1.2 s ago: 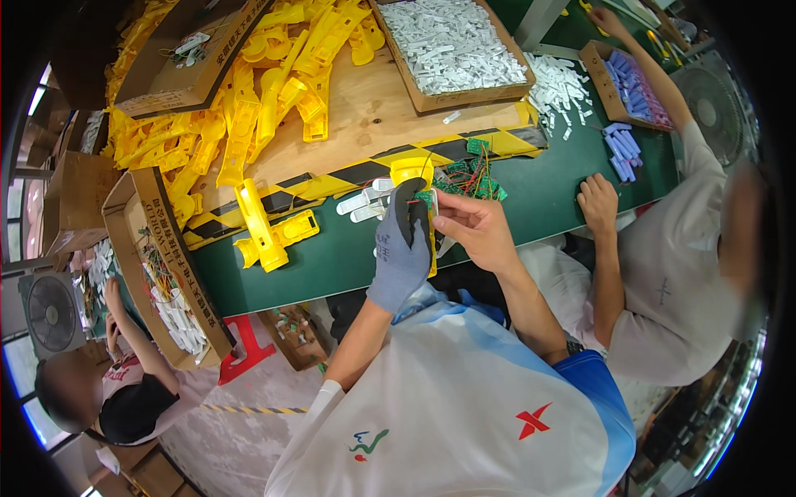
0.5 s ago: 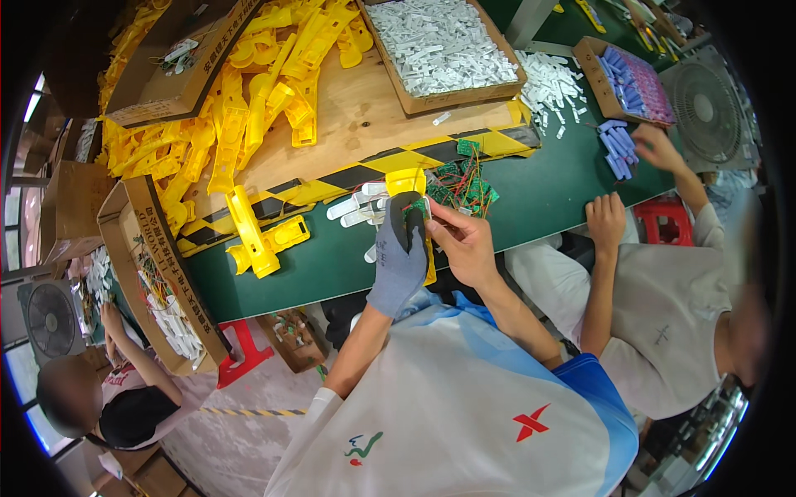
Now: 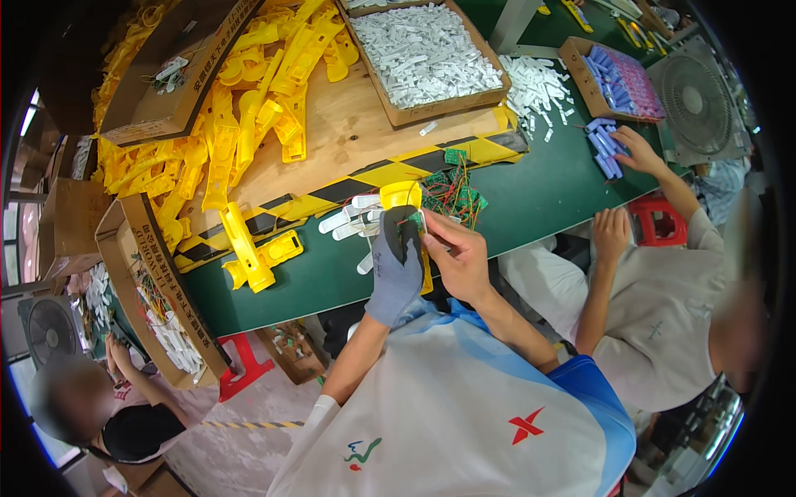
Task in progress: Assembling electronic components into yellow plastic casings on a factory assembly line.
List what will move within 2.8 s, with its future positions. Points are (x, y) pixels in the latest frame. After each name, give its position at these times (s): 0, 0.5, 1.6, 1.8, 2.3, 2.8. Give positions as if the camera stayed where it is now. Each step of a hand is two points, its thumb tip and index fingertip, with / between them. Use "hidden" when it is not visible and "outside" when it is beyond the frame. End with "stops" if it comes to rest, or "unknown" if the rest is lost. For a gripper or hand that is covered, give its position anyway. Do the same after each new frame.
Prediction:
yellow plastic casing: (412, 226) (424, 221) (562, 150) (570, 151) (594, 160) (594, 160)
small green circuit board with wires: (417, 219) (429, 215) (565, 144) (571, 144) (597, 150) hidden
yellow plastic casing: (245, 247) (245, 247) (245, 247) (245, 247) (243, 219) (243, 217)
left hand: (411, 232)/(409, 215) (429, 229)/(424, 206) (377, 221)/(347, 185) (309, 244)/(279, 218) (295, 260)/(281, 226) (257, 237)/(207, 214)
right hand: (426, 236)/(421, 209) (442, 236)/(437, 206) (555, 167)/(574, 159) (559, 164)/(580, 151) (410, 185)/(409, 176) (433, 200)/(438, 186)

